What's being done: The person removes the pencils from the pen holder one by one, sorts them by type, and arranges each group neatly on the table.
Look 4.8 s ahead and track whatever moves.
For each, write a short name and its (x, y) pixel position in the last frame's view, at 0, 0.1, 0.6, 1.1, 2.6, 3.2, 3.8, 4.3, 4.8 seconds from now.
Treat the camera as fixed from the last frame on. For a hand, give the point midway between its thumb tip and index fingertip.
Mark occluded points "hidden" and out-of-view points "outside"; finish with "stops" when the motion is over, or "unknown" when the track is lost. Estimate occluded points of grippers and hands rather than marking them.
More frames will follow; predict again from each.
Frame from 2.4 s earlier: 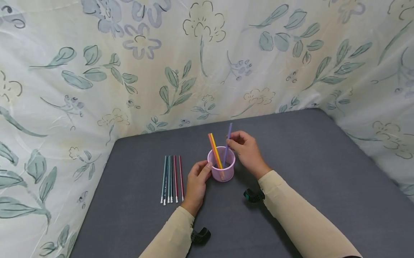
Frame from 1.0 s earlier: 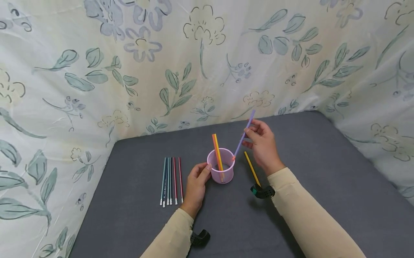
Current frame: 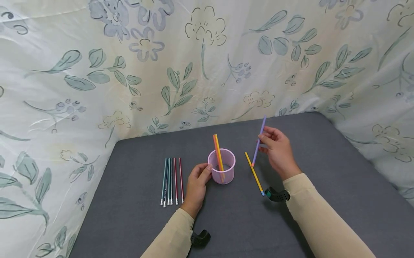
purple pencil: (259, 142) (259, 142) (261, 151) (261, 168) (260, 177) stops
right hand: (262, 131) (262, 133) (261, 144) (259, 155) (256, 156) (246, 156) (234, 151) (226, 149) (221, 147)

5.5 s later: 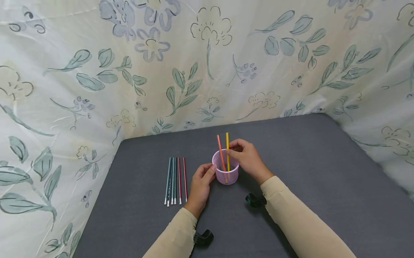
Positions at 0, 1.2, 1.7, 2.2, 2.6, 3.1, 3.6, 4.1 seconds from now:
yellow pencil with blue eraser: (228, 156) (238, 142) (244, 136) (250, 138) (254, 144) (260, 153) (265, 163) (268, 166)
right hand: (228, 150) (239, 136) (245, 127) (251, 128) (255, 134) (260, 142) (265, 151) (265, 157)

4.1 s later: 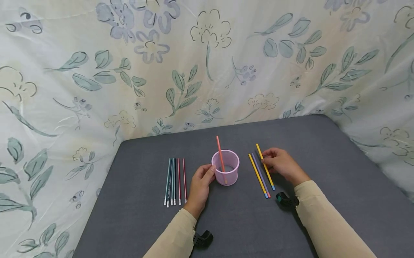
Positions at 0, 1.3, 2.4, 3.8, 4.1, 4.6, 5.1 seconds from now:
yellow pencil with blue eraser: (265, 167) (263, 178) stops
coral pencil with yellow eraser: (222, 159) (222, 159) (222, 159) (225, 156) (228, 152) (232, 149) (235, 147)
right hand: (263, 158) (255, 151) (235, 151) (227, 151) (230, 145) (234, 142) (237, 139)

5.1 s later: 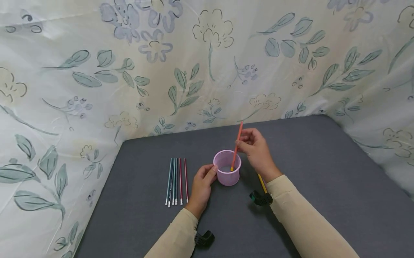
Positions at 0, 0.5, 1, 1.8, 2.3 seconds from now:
coral pencil with yellow eraser: (237, 146) (245, 139) (252, 138) (258, 153) (267, 164)
right hand: (240, 137) (249, 128) (256, 128) (260, 141) (264, 152)

